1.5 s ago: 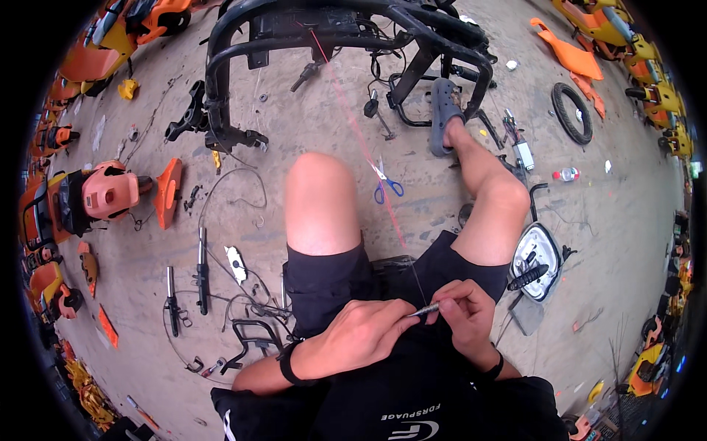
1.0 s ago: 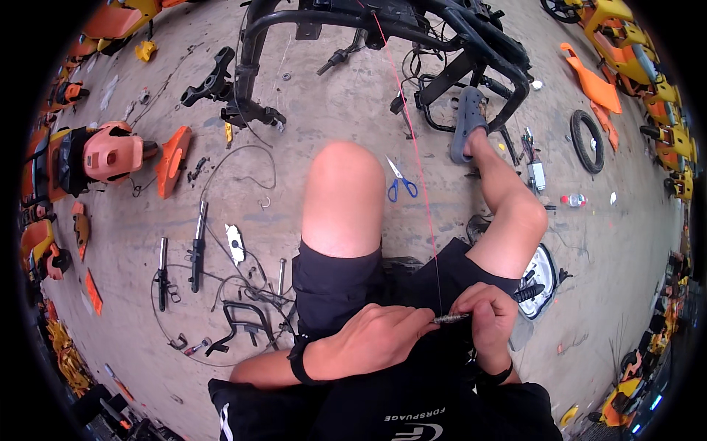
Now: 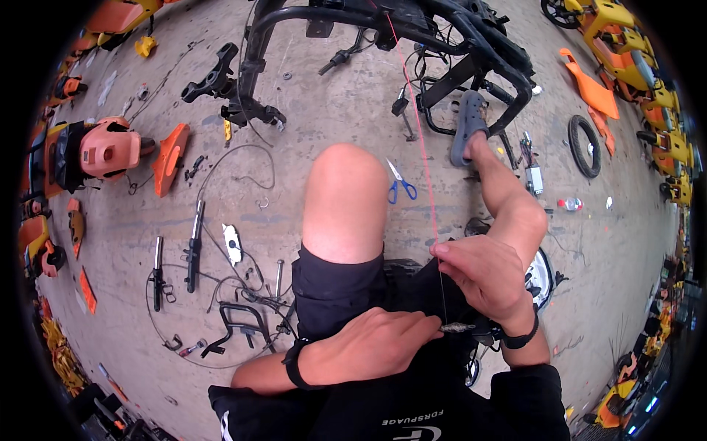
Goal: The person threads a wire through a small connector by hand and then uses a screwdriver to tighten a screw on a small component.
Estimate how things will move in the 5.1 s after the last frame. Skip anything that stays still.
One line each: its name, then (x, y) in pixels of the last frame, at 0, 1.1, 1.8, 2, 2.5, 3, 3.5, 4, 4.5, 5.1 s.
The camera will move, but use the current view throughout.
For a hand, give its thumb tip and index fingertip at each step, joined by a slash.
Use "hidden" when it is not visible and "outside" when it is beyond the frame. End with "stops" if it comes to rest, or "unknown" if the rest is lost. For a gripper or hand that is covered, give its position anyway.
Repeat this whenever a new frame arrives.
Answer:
screwdriver with red end and line wound on it: (450, 329) (449, 335) (447, 337) (443, 339) (442, 336) (445, 342) stops
pink string: (416, 121) (421, 137) stops
right hand: (443, 265)/(440, 246) (440, 276)/(442, 250) (440, 271)/(447, 256) (441, 280)/(443, 263) (430, 274)/(426, 267) (431, 270)/(429, 264) (432, 280)/(430, 269) (426, 275)/(434, 268) (426, 268)/(433, 260) (429, 284)/(458, 261)

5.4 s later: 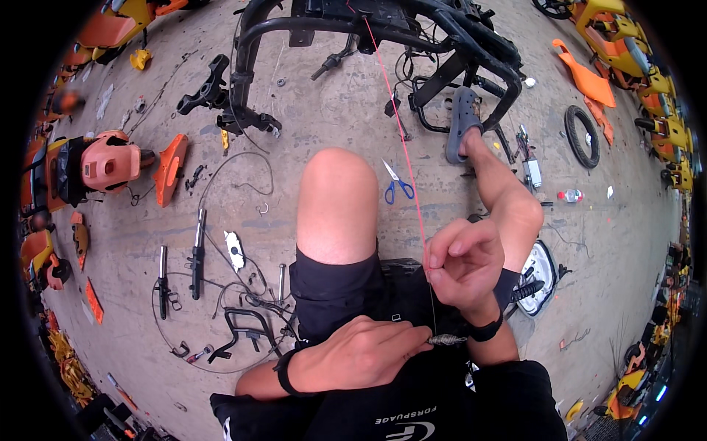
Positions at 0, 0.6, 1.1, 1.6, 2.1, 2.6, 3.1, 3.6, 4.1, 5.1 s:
right hand: (421, 277)/(453, 248) (422, 277)/(455, 242) (420, 275)/(447, 245) (417, 270)/(451, 234) (419, 263)/(456, 229) (421, 251)/(458, 218) (430, 263)/(457, 221) (432, 256)/(449, 232) (430, 258)/(449, 237) (426, 251)/(459, 223)

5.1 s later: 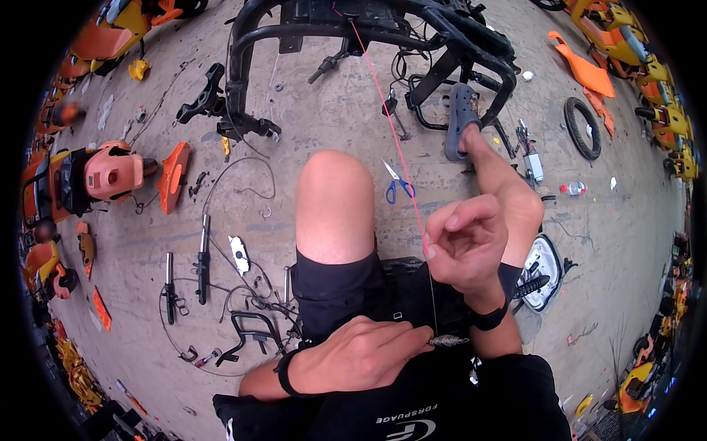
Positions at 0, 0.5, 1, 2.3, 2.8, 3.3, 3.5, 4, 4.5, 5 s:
screwdriver with red end and line wound on it: (439, 341) (438, 341) (436, 340) (451, 309) (431, 315) stops
pink string: (394, 137) (394, 137) (389, 141) (384, 126) (399, 132) (402, 131) (401, 131) (400, 133) (393, 128) (396, 134)
left hand: (418, 348)/(427, 332) (418, 346)/(427, 331) (418, 347)/(425, 331) (433, 328)/(442, 319) (425, 247)/(430, 221) (429, 241)/(432, 235) (429, 240)/(432, 237) (427, 239)/(433, 237) (407, 216)/(410, 215) (408, 219)/(416, 195)
right hand: (421, 249)/(452, 220) (432, 254)/(457, 228) (427, 237)/(430, 209) (436, 313)/(431, 298) (445, 303)/(436, 301) (442, 306)/(435, 304) stops

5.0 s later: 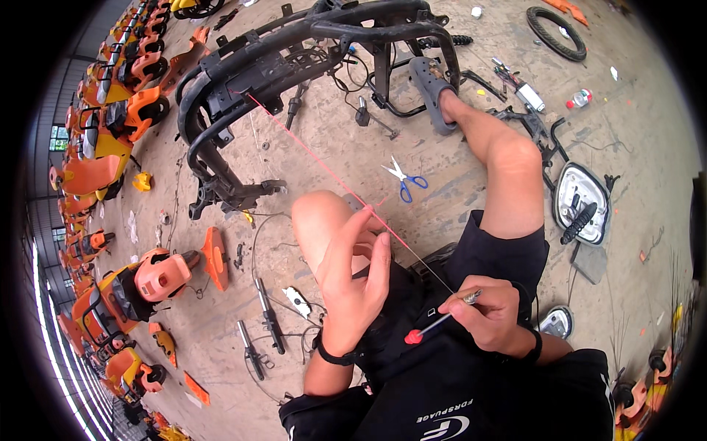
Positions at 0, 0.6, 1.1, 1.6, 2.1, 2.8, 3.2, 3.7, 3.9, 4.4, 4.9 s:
left hand: (381, 236)/(372, 215) (393, 255)/(397, 245) (393, 247)/(399, 240) (390, 252)/(396, 242) (394, 253)/(396, 244) (389, 248)/(398, 236) (395, 243)/(401, 231) (390, 235)/(399, 228) (354, 228)/(356, 219) (390, 249)/(387, 246) (393, 247)/(391, 243)

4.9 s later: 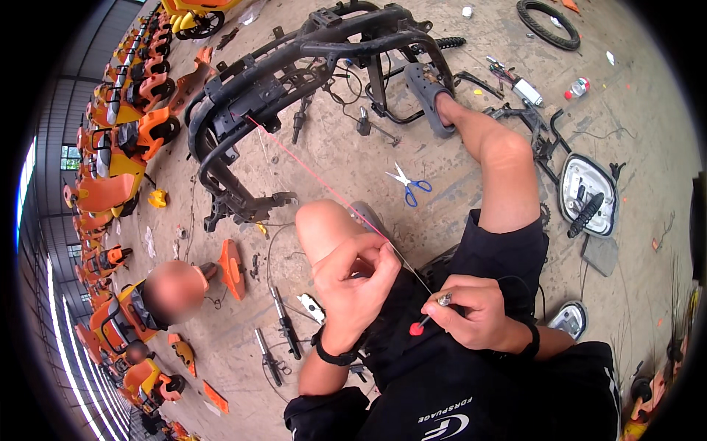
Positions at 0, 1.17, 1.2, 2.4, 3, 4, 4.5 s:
left hand: (384, 247)/(381, 243) (374, 252)/(377, 243) (374, 252)/(377, 243) (377, 252)/(384, 239) (385, 247)/(387, 238) (388, 249)/(397, 239) (386, 247)/(390, 234)

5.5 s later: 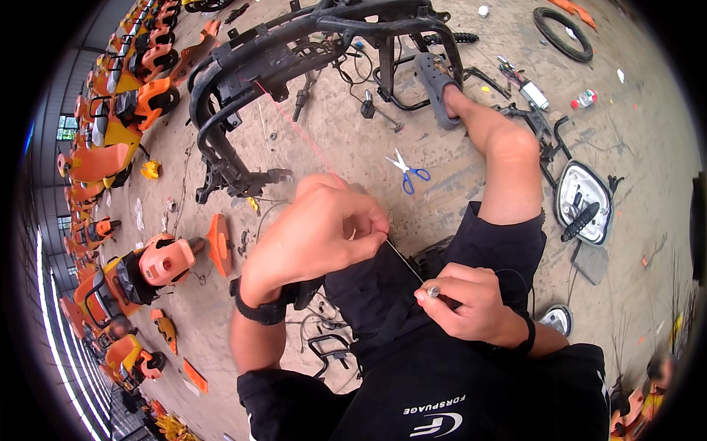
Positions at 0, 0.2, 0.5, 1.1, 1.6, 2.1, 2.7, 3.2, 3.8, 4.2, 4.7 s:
left hand: (374, 237)/(376, 231) (367, 234)/(374, 227) (377, 235)/(368, 228) (378, 232)/(365, 238) (374, 235)/(369, 242) (362, 234)/(356, 238) (365, 238)/(364, 221) (376, 229)/(367, 222) (374, 223)/(374, 222) (372, 219)/(371, 219) (345, 204)/(341, 196)

